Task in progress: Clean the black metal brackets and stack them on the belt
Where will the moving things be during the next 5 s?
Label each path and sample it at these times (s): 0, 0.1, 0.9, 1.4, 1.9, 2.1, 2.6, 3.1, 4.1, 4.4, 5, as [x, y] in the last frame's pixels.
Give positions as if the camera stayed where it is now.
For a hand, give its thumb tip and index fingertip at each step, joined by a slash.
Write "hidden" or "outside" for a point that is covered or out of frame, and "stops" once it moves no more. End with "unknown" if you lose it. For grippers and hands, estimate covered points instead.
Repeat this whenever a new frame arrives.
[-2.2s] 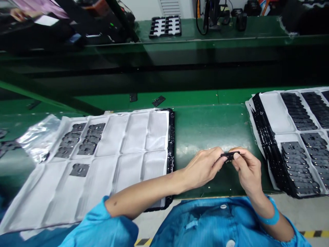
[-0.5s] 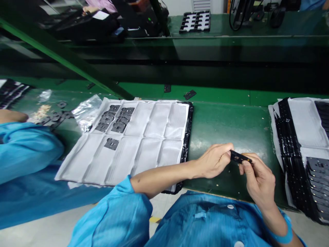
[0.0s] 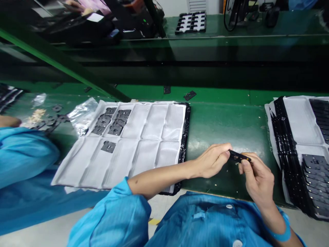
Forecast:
black metal bracket: [240, 157] [239, 157] [243, 150] [246, 150] [244, 153] [242, 153] [239, 155] [236, 155] [235, 161] [235, 163] [237, 165]
left hand: [230, 153]/[226, 160] [228, 153]/[225, 160] [216, 146]/[227, 153] [233, 153]/[227, 145] [231, 153]/[230, 143] [234, 153]/[234, 147] [234, 147]/[238, 151] [230, 151]/[234, 151] [230, 155]/[230, 159] [232, 156]/[232, 161] [231, 162]/[234, 165]
right hand: [243, 161]/[239, 167] [243, 161]/[238, 167] [248, 155]/[246, 147] [251, 154]/[251, 145] [250, 158]/[249, 148] [248, 159]/[245, 149] [246, 160]/[243, 149] [242, 161]/[239, 151] [242, 162]/[237, 159] [243, 163]/[238, 161] [244, 161]/[239, 164]

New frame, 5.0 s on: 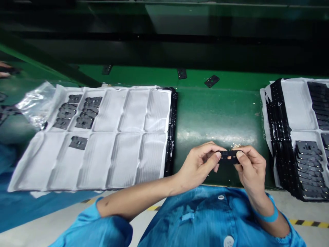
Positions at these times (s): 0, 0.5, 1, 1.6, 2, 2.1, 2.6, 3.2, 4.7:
black metal bracket: [229, 157] [225, 159] [221, 159] [225, 162] [222, 162] [221, 162] [278, 134] [311, 142] [306, 143]
black metal bracket: [212, 81] [212, 81] [212, 81] [212, 81] [212, 81] [212, 81] [212, 81] [212, 81] [285, 138]
left hand: [224, 154]/[227, 157] [221, 154]/[224, 159] [217, 153]/[223, 158] [221, 158]/[226, 162] [217, 156]/[224, 161] [217, 156]/[223, 162] [267, 126]/[263, 128] [307, 140]/[311, 138] [248, 140]/[247, 139]
right hand: [237, 152]/[232, 154] [236, 155]/[232, 155] [233, 157]/[227, 157] [236, 154]/[232, 159] [234, 158]/[231, 161] [233, 159]/[229, 161] [243, 161]/[242, 151] [229, 169]/[226, 162] [262, 139]/[245, 136]

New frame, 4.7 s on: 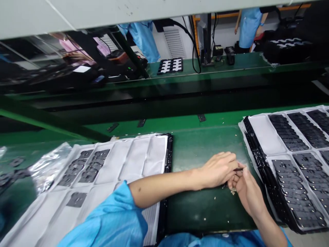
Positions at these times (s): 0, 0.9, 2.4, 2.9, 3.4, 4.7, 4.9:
black metal bracket: [238, 169] [254, 174] [240, 179] [236, 172] [233, 166] [224, 190] [221, 188]
black metal bracket: [202, 118] [202, 118] [208, 118] [211, 134] [214, 154] [212, 157] [212, 157]
left hand: [235, 170]/[235, 169] [245, 184]/[239, 160] [216, 115]/[210, 111] [220, 115]/[221, 113] [215, 145]/[217, 146] [205, 207]/[209, 215] [203, 206]/[205, 219]
right hand: [244, 168]/[233, 166] [255, 178]/[255, 169] [243, 184]/[242, 175] unknown

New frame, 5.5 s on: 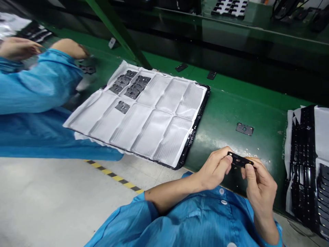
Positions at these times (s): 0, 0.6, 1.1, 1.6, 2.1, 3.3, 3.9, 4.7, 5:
left hand: [231, 155]/[230, 167] [234, 156]/[235, 167] [233, 162]/[235, 169] [236, 163]/[241, 157] [238, 159]/[243, 160] [234, 156]/[239, 161] [236, 160]/[228, 167] [235, 160]/[240, 164] [237, 157]/[239, 164]
right hand: [247, 165]/[241, 170] [247, 170]/[241, 170] [248, 169]/[242, 172] [250, 167]/[244, 173] [250, 169]/[244, 177] [245, 170]/[240, 174] [247, 167]/[244, 160] [245, 167]/[239, 164] [247, 166]/[241, 164]

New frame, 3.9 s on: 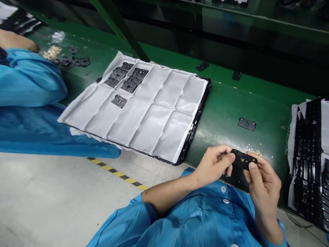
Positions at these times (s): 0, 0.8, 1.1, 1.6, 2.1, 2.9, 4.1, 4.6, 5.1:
black metal bracket: [243, 160] [241, 162] [242, 162] [242, 162] [242, 165] [241, 165] [230, 100] [230, 106] [230, 106]
black metal bracket: [247, 124] [247, 124] [247, 124] [247, 124] [247, 124] [247, 124] [247, 124] [258, 136] [260, 162]
left hand: [239, 156]/[230, 162] [239, 155]/[243, 160] [241, 152]/[242, 159] [241, 154]/[242, 162] [237, 160]/[243, 167] [239, 161]/[241, 166] [236, 107]/[234, 103] [251, 137]/[249, 138] [249, 164]/[247, 167]
right hand: [250, 163]/[247, 156] [248, 162]/[242, 160] [250, 161]/[243, 159] [249, 161]/[242, 160] [249, 160]/[241, 162] [247, 161]/[241, 162] [244, 162]/[236, 163] [262, 158]/[263, 149] [268, 163]/[257, 156]

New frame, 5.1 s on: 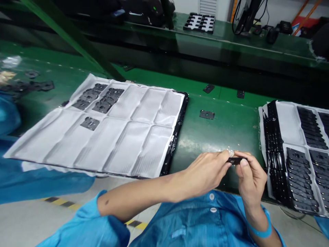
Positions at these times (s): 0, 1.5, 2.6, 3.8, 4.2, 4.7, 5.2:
black metal bracket: [235, 161] [228, 158] [224, 160] [229, 157] [225, 155] stops
left hand: [227, 165]/[226, 168] [222, 163]/[221, 165] [214, 160]/[211, 167] [214, 167]/[216, 167] [216, 154]/[224, 153] [219, 154]/[225, 154] [218, 150]/[222, 155]
right hand: [242, 160]/[233, 156] [247, 159]/[238, 153] [230, 163]/[227, 178] [236, 158]/[231, 171] [232, 157]/[227, 170] [232, 157]/[227, 169] [229, 157]/[225, 170]

